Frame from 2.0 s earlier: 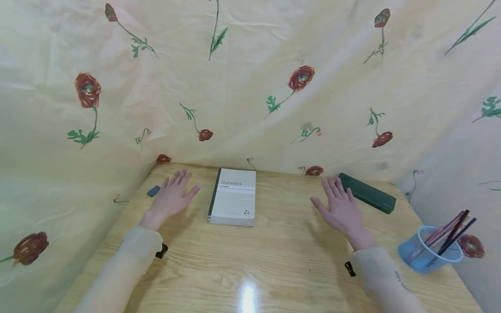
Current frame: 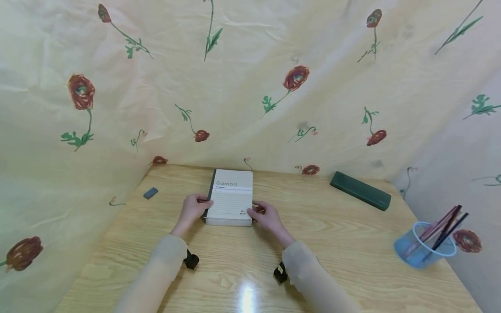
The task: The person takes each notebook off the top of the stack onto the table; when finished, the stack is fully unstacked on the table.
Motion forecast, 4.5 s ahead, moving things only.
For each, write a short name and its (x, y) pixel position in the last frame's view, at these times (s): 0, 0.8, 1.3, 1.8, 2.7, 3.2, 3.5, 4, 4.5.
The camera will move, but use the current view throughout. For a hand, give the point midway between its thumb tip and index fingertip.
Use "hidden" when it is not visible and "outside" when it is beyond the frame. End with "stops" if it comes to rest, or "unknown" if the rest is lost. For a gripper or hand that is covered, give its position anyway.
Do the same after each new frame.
gray notebook with black spine: (230, 193) (206, 190) (185, 192) (186, 197) stops
left hand: (218, 201) (193, 198) (172, 200) (172, 203) (172, 206) (170, 206) (169, 201) (197, 193) (218, 204)

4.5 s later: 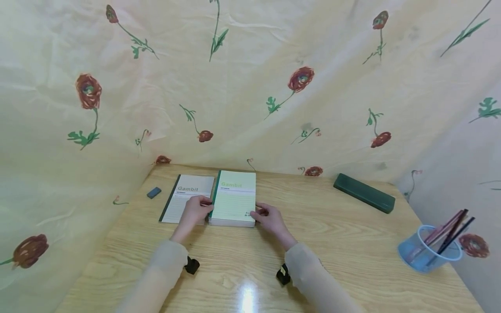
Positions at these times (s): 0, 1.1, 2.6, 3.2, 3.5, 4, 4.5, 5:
light green notebook: (234, 195) (238, 196) (279, 203) stops
right hand: (261, 208) (265, 210) (307, 217) (307, 219) (307, 219) (306, 208) (276, 201) (258, 207)

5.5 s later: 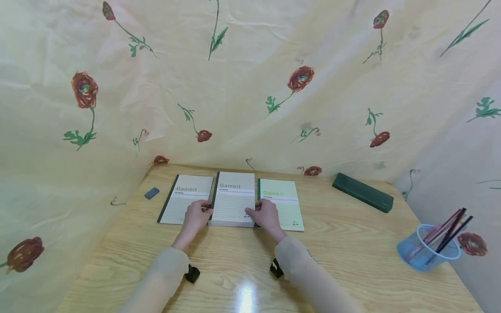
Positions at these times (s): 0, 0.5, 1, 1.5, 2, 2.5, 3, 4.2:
gray notebook with black spine: (234, 197) (240, 197) (262, 197) (302, 197) (330, 206) (328, 209) stops
right hand: (258, 209) (266, 208) (288, 206) (329, 207) (357, 216) stops

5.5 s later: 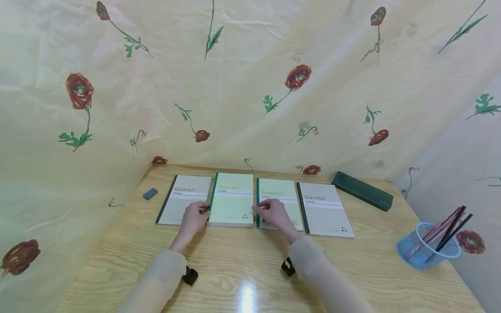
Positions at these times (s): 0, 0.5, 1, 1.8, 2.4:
light green notebook: (232, 197) (232, 197) (232, 198) (246, 201) (301, 222)
right hand: (264, 208) (256, 214) (257, 214) (274, 212) (332, 238)

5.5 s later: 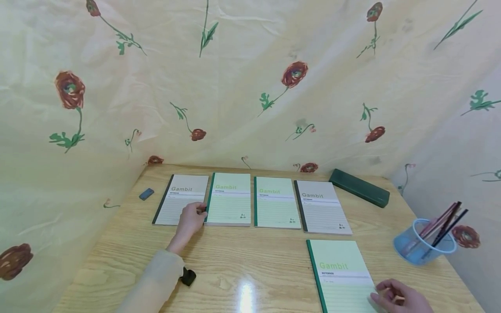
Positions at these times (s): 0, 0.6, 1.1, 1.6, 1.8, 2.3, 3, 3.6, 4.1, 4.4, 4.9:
light green notebook: (229, 197) (229, 197) (229, 197) (229, 197) (229, 197) (229, 197) (230, 196) (232, 198) (242, 201) (253, 207) (274, 228)

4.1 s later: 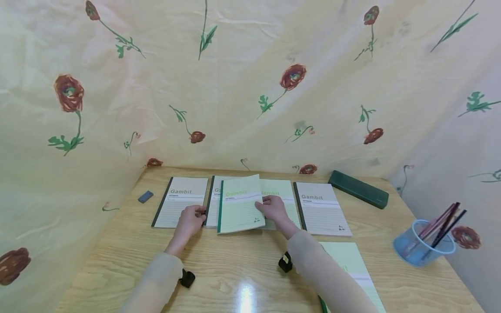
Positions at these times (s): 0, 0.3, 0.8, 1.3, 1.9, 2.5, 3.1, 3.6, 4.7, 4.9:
light green notebook: (241, 203) (253, 209) (274, 230) (282, 256) (285, 273) (286, 275) stops
right hand: (267, 202) (279, 207) (302, 229) (311, 256) (312, 276) (314, 278) (314, 281) (314, 284) (302, 246) (293, 235)

